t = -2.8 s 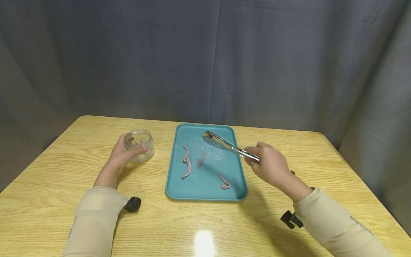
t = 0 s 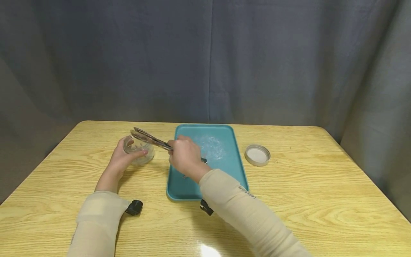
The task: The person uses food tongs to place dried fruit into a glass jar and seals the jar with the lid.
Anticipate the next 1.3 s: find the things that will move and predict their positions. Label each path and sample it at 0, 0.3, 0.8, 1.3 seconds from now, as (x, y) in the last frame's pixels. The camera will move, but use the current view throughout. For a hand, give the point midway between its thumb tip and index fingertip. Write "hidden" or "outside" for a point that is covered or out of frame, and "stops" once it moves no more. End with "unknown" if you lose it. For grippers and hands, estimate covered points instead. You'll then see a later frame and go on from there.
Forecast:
metal food tongs: hidden (160, 143) (158, 138) (164, 130)

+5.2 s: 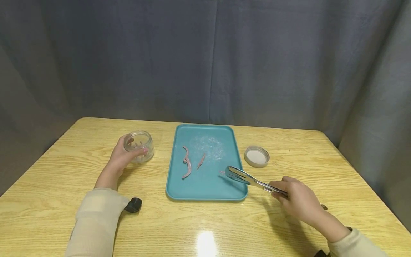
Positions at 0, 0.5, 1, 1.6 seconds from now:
metal food tongs: (261, 185) (265, 160) (260, 133) (229, 121)
curled pink dried fruit strip: (226, 173) (228, 147) (224, 116) (191, 105)
right hand: (267, 188) (270, 166) (265, 141) (238, 128)

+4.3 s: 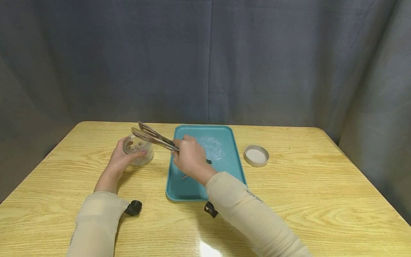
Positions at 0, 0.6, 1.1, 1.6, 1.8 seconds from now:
metal food tongs: (164, 141) (165, 132) (178, 130) (194, 136) (201, 141)
right hand: (175, 146) (176, 138) (188, 135) (204, 141) (210, 145)

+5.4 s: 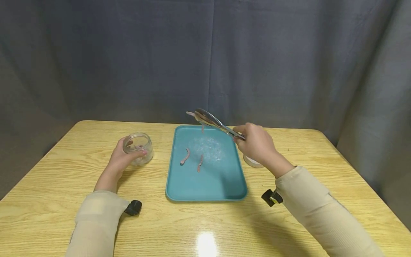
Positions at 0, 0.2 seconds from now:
long pink dried fruit strip: (199, 119) (194, 112)

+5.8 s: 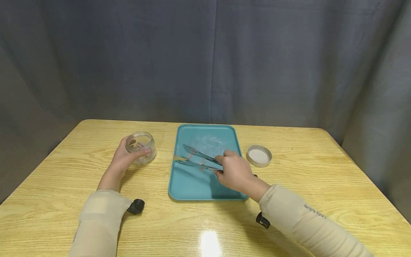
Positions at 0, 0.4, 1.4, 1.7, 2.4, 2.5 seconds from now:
metal food tongs: (205, 161) (206, 164) (213, 159) (217, 153) (220, 132) (219, 129)
knobbed pink dried fruit strip: (189, 156) (189, 156) (190, 154) (194, 150) (192, 122) (191, 119)
right hand: (215, 164) (215, 167) (222, 164) (226, 159) (227, 138) (226, 136)

